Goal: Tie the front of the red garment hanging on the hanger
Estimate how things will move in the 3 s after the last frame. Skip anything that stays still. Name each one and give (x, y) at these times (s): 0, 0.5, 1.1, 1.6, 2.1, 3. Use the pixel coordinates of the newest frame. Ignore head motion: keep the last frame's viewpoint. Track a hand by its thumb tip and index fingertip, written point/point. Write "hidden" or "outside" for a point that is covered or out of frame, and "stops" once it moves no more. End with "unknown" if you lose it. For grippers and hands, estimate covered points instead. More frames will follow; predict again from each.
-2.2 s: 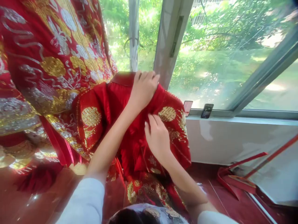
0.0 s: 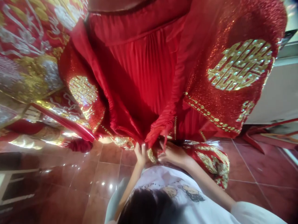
red pleated drawstring skirt with gold emblems: (163, 78) (160, 79) (153, 80) (154, 78) (158, 77) (165, 89)
left hand: (143, 143)/(144, 145) (150, 145)/(150, 145) (150, 145)/(151, 145) (148, 145)/(150, 150) unknown
right hand: (163, 157)/(161, 151) (150, 145)/(153, 147) (152, 143)/(154, 147) (150, 144)/(151, 152) (146, 144)/(149, 155) (147, 143)/(151, 151)

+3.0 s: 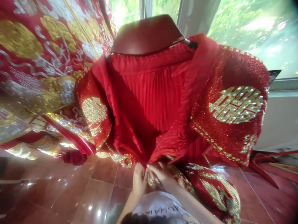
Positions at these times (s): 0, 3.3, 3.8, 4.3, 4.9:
red pleated drawstring skirt with gold emblems: (168, 109) (166, 117) (167, 120) (168, 119) (165, 112)
right hand: (148, 164)/(151, 174) (144, 152)/(148, 162) (141, 147)/(141, 161) (143, 144)/(142, 155) (148, 137)/(150, 143)

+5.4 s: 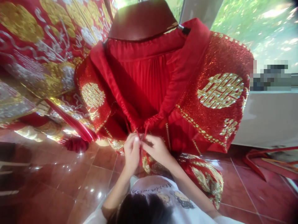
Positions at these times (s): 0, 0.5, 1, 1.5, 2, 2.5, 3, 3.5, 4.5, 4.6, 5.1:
red pleated drawstring skirt with gold emblems: (163, 100) (164, 95) (162, 91) (163, 90) (162, 92) (161, 93) (161, 94) (162, 102) (157, 106) (157, 105) (155, 104)
left hand: (136, 136)/(144, 137) (147, 144)/(151, 151) (141, 138)/(143, 138) (140, 133)/(138, 125) (133, 137)/(130, 133) (117, 133)/(118, 137) (139, 136)/(143, 133) (119, 124)/(119, 127) (128, 115)/(118, 122) (120, 113)/(111, 119) (125, 113)/(126, 112)
right hand: (140, 143)/(141, 146) (140, 141)/(142, 142) (141, 139)/(143, 144) (140, 141)/(144, 147) (142, 142)/(144, 147) (146, 145)/(148, 150) (141, 144)/(139, 148) (160, 131)/(158, 127) (155, 120)/(161, 126) (164, 118)/(169, 123) (153, 129)/(160, 120)

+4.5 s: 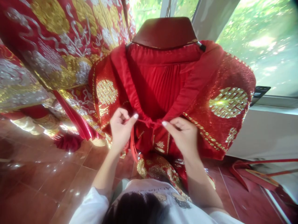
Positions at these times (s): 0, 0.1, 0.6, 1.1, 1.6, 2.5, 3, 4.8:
red pleated drawstring skirt with gold emblems: (168, 109) (167, 108) (165, 107) (166, 107) (167, 105) (168, 105) (166, 105) (157, 116)
left hand: (138, 115)/(127, 120) (131, 112)/(121, 117) (134, 113)/(135, 111) (154, 124)/(154, 124) (152, 127)/(151, 128) (149, 119)/(146, 120) (146, 116)/(140, 114) (108, 56)/(105, 61)
right hand: (163, 122)/(168, 128) (172, 121)/(175, 126) (161, 131)/(167, 123) (158, 121)/(157, 113) (157, 122)/(160, 106) (161, 122)/(162, 112) (165, 120)/(172, 113) (228, 59)/(236, 73)

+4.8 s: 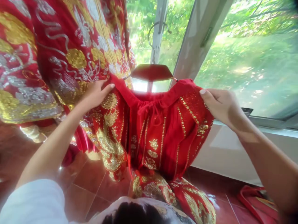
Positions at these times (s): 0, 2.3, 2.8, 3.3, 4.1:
red pleated drawstring skirt with gold emblems: (151, 131) (151, 142) stops
red jacket with gold embroidery: (172, 194) (168, 164) (162, 172) (136, 147) (122, 147)
left hand: (113, 84)/(110, 85) (157, 187)/(153, 168) (144, 165)/(145, 161) (144, 181)/(144, 166) (116, 182)/(114, 175)
right hand: (200, 90)/(207, 101) (176, 145)/(170, 144) (155, 148)/(151, 143) (154, 141)/(143, 131) (137, 127)/(128, 114)

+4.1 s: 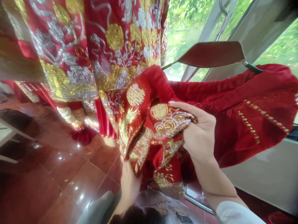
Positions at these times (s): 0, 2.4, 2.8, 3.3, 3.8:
red pleated drawstring skirt with gold emblems: (217, 121) (217, 121) (217, 121) (195, 133) (194, 130)
red jacket with gold embroidery: (156, 140) (124, 87) (123, 81) (131, 80) (156, 66)
left hand: (134, 169)/(132, 163) (149, 84)/(149, 84) (121, 65)/(121, 56) (157, 87)/(154, 69) (167, 50)/(163, 46)
right hand: (176, 120)/(168, 104) (157, 66)/(145, 57) (166, 33)/(165, 40) (179, 34)/(184, 40) (179, 37)/(181, 44)

